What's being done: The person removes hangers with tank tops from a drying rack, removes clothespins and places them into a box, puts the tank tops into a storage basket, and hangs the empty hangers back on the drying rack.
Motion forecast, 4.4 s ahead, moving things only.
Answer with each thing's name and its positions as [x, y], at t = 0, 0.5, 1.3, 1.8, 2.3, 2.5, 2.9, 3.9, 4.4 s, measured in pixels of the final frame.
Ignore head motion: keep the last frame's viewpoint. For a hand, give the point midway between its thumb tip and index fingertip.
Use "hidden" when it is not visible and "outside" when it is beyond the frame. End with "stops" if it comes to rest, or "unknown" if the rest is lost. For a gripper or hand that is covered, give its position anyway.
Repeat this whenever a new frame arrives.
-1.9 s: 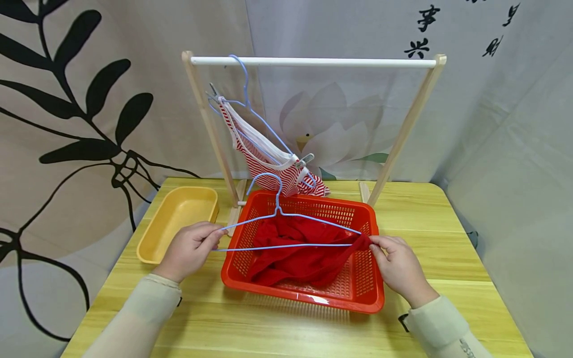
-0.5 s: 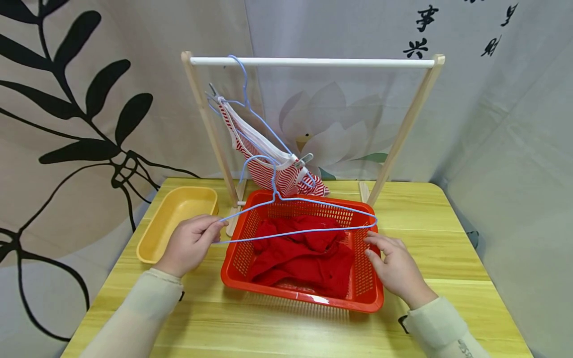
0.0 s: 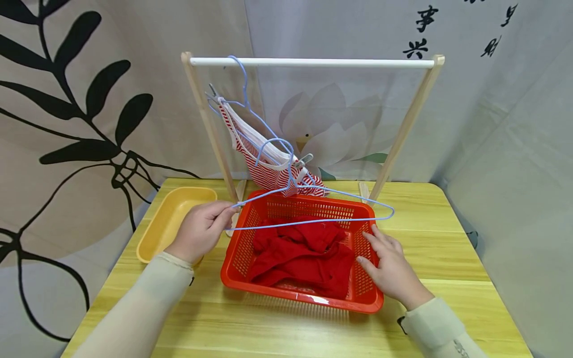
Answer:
blue wire hanger: [300, 196] [324, 180] [398, 157] [426, 128] [429, 105] [429, 106] [429, 92] [426, 108] [417, 128]
left hand: [232, 214] [256, 193] [315, 176] [340, 156] [347, 142] [348, 139] [352, 133] [347, 137] [339, 137]

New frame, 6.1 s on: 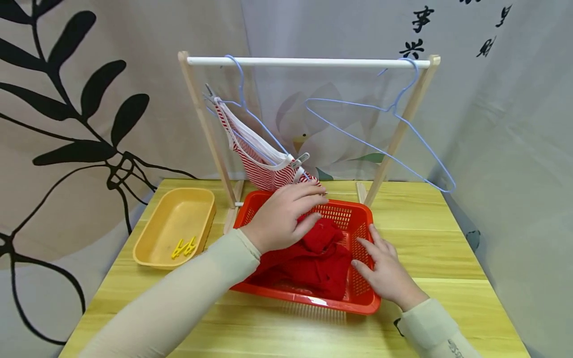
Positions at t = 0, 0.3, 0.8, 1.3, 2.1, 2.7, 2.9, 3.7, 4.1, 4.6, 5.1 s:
red and white striped tank top: [265, 161] [265, 161] [265, 161] [265, 161] [265, 161] [265, 161] [260, 161] [272, 164] [277, 157] [283, 160] [288, 168]
blue wire hanger: [245, 111] [245, 111] [245, 111] [245, 111] [245, 111] [245, 111] [245, 112] [253, 114] [264, 100] [272, 101] [281, 109]
left hand: [318, 207] [276, 208] [253, 230] [251, 237] stops

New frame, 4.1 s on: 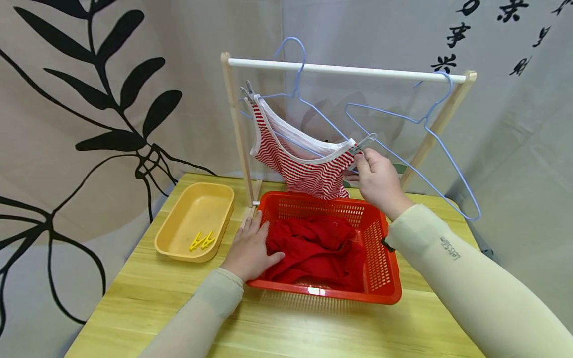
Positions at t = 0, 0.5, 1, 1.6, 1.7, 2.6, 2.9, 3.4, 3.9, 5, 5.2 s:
red and white striped tank top: [304, 159] [309, 162] [314, 170] [323, 191] [325, 194] [333, 211] [337, 215] [339, 219] [340, 224] stops
blue wire hanger: [296, 103] [304, 105] [313, 113] [328, 142] [331, 146] [345, 185] [348, 192] [350, 204] [351, 210] stops
right hand: [346, 158] [352, 162] [361, 174] [378, 201] [381, 206] [398, 240] [400, 246] [407, 252] [409, 255] stops

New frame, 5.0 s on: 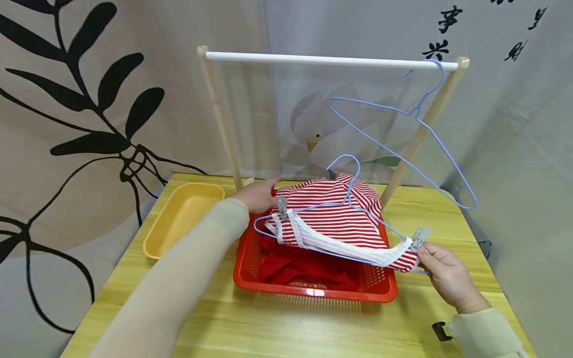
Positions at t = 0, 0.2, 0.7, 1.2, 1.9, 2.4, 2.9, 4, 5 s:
blue wire hanger: [345, 209] [345, 209] [343, 212] [343, 213] [343, 212] [341, 216] [339, 219] stops
left hand: [279, 188] [288, 191] [284, 192] [282, 190] [286, 171] [287, 179] [285, 193] [283, 171] [289, 196]

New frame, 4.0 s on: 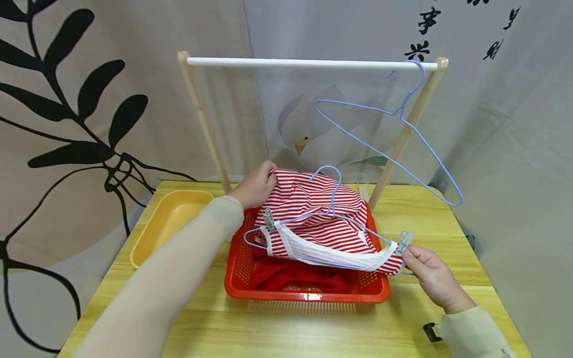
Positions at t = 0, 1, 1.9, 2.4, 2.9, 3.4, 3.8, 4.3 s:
left hand: [271, 174] [278, 199] [274, 196] [274, 187] [274, 192] [274, 210] [278, 201] [279, 200]

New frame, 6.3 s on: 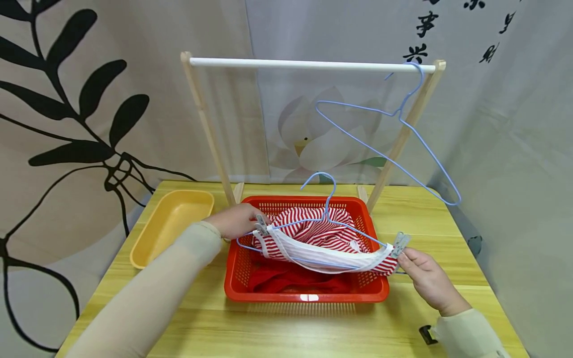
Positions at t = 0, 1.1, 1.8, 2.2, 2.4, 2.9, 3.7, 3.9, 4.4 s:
left hand: [261, 226] [256, 210] [255, 225] [253, 225] stops
right hand: [386, 259] [383, 257] [379, 255] [376, 256] [375, 256] [373, 247] stops

